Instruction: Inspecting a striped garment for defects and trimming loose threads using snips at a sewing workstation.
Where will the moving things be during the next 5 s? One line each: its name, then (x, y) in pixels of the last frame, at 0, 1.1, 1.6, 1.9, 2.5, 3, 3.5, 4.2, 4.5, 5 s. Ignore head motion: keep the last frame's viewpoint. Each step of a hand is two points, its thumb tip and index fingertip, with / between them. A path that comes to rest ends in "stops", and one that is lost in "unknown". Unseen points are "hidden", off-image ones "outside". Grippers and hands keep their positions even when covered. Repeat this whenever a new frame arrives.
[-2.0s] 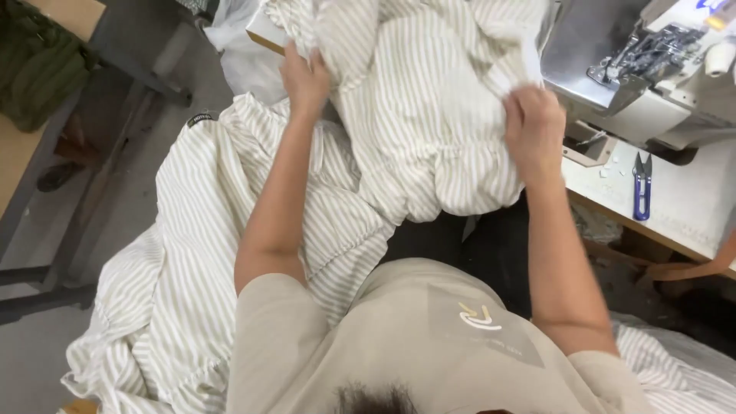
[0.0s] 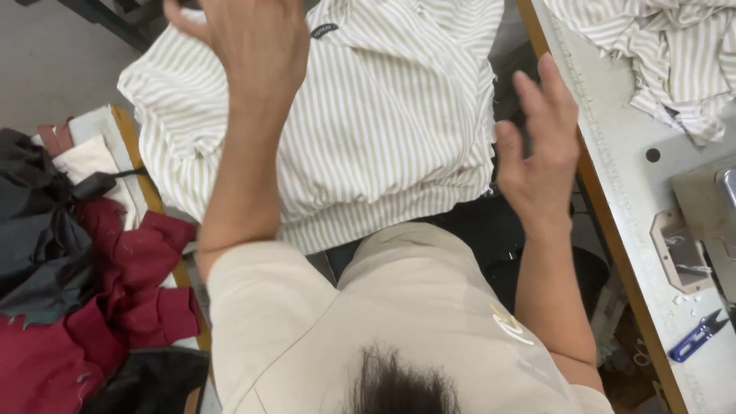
white and beige striped garment: hidden (717, 18) (712, 9) (714, 10) (660, 162) (632, 268) (719, 362) (541, 276) (517, 264) (527, 254)
left hand: outside outside outside (623, 75)/(632, 89) (709, 85)/(732, 30) (695, 240)/(673, 237) outside (555, 198)/(549, 209) (519, 195)/(526, 191) (542, 173)/(542, 175)
right hand: (498, 117)/(511, 73) (692, 215)/(682, 222) (689, 218)/(685, 221) (691, 214)/(683, 216) (635, 212)/(625, 201) (710, 402)/(731, 381) outside (584, 263)/(577, 261) (565, 248)/(566, 247) (532, 199)/(535, 198)

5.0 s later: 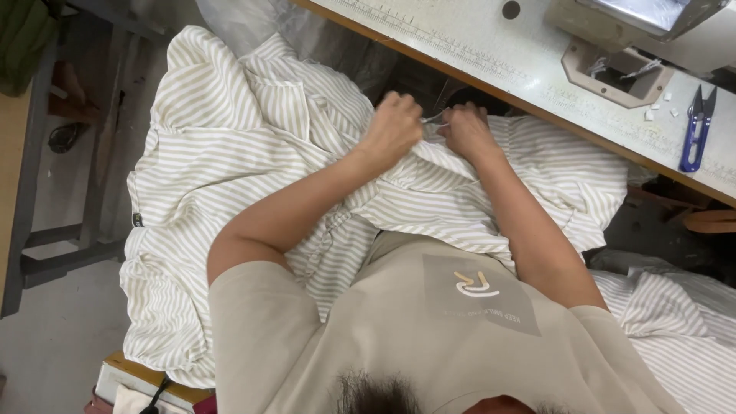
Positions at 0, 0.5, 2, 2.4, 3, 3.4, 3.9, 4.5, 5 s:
white and beige striped garment: (471, 190) (472, 197) (470, 193) (467, 193) (485, 185) (487, 188) (502, 192) (520, 195) (567, 185)
left hand: (412, 128)/(414, 130) (401, 169)/(399, 142) (423, 151)/(426, 156) (428, 188)/(426, 177) (463, 167)/(462, 159) (460, 157)/(458, 150) (479, 111)/(494, 114) (472, 7)/(472, 15) outside
right hand: (442, 131)/(444, 126) (495, 192)/(505, 184) (444, 140)/(448, 120) (469, 121)/(464, 118) (489, 106)/(497, 105) (489, 107)/(498, 100) (503, 117)/(518, 112) (524, 182)/(535, 178) (650, 179)/(668, 197)

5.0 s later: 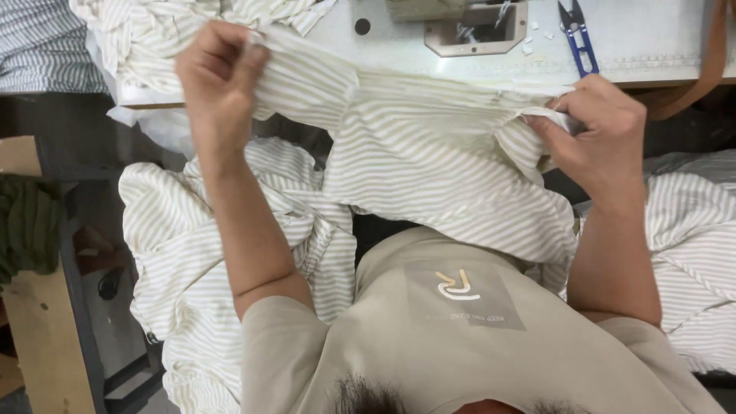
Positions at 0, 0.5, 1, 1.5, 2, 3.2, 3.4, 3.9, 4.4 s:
white and beige striped garment: (443, 155) (449, 149) (455, 148) (457, 142) (456, 133) (456, 140) (455, 147) (432, 147) (440, 142)
left hand: (270, 45)/(261, 45) (312, 49)/(299, 51) (300, 27)/(287, 30) (368, 16)/(361, 17) (340, 12)/(330, 13) (347, 30)/(337, 35) (383, 33)/(379, 35) (393, 39)/(385, 41) (365, 67)/(369, 77)
right hand: (525, 110)/(552, 117) (560, 96)/(589, 123) (552, 88)/(600, 136) (578, 95)/(606, 139) (557, 83)/(542, 77) (590, 97)/(602, 109) (569, 113)/(574, 106) (404, 58)/(419, 43) (482, 10)/(494, 31)

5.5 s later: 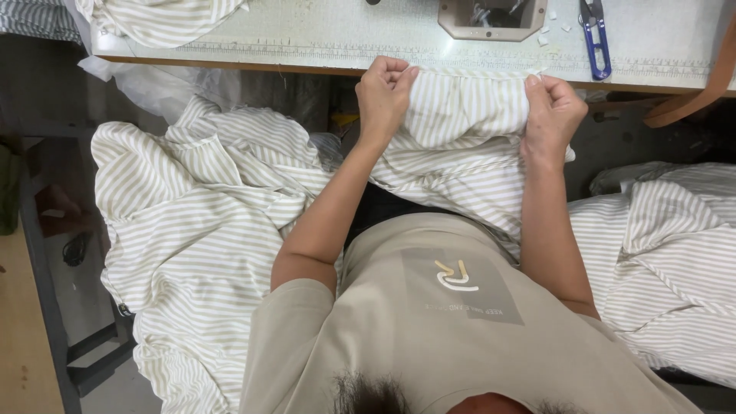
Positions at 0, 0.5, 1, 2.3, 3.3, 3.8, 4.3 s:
white and beige striped garment: (466, 149) (465, 150) (464, 147) (472, 150) (471, 156) (475, 161) (479, 162)
blue thread snips: (595, 37) (595, 37) (595, 37) (597, 22) (531, 86) (560, 87) (536, 81)
left hand: (416, 68)/(409, 71) (420, 66)/(416, 70) (418, 68)/(413, 69) (496, 65)/(499, 54) (511, 81)/(513, 81) (516, 80)/(515, 78) (516, 85)/(519, 81)
right hand: (530, 77)/(528, 80) (534, 80)/(532, 86) (539, 81)/(537, 86) (579, 35)/(577, 34) (513, 95)/(516, 90) (549, 90)/(543, 101) (529, 83)/(524, 95)

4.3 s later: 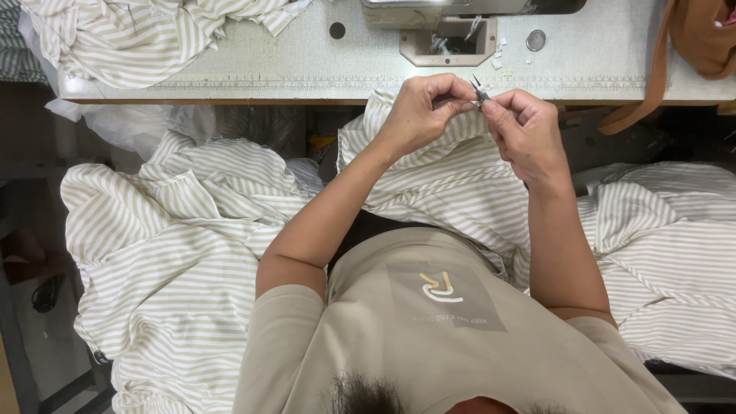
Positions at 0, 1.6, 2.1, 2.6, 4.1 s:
white and beige striped garment: (449, 178) (482, 140) (454, 124) (417, 103) (407, 152)
blue thread snips: (489, 103) hidden hidden hidden (553, 70)
left hand: (475, 106)/(477, 102) (362, 174)/(353, 162) unknown

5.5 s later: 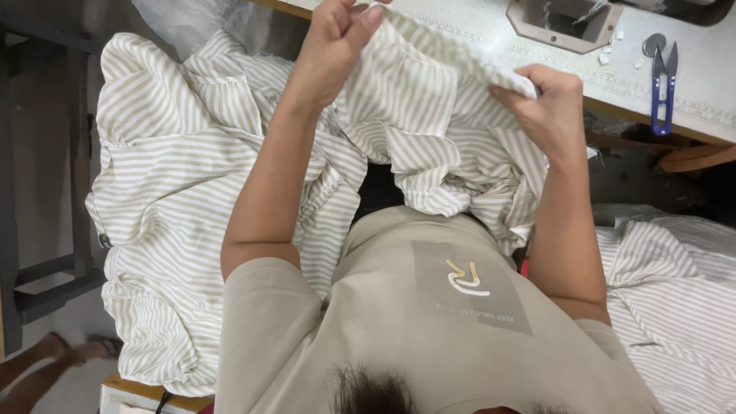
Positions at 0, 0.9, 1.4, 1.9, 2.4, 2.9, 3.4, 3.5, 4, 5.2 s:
white and beige striped garment: (443, 132) (459, 141) (463, 153) (455, 153) (463, 146) (468, 122) (466, 113) (466, 112) (489, 121) (509, 171)
left hand: (390, 20)/(397, 8) (417, 115)/(433, 89) (445, 107)/(438, 100) (444, 83)/(424, 50) (464, 64)/(457, 59) outside outside outside outside (539, 132)/(548, 133)
right hand: (490, 88)/(496, 84) (471, 84)/(482, 79) (497, 75)/(499, 77) (463, 87)/(461, 93) (480, 59)/(477, 55) (492, 72)/(497, 74) (484, 92)/(487, 104) (500, 76)/(501, 86) (527, 92)/(526, 112) (530, 132)/(551, 102)

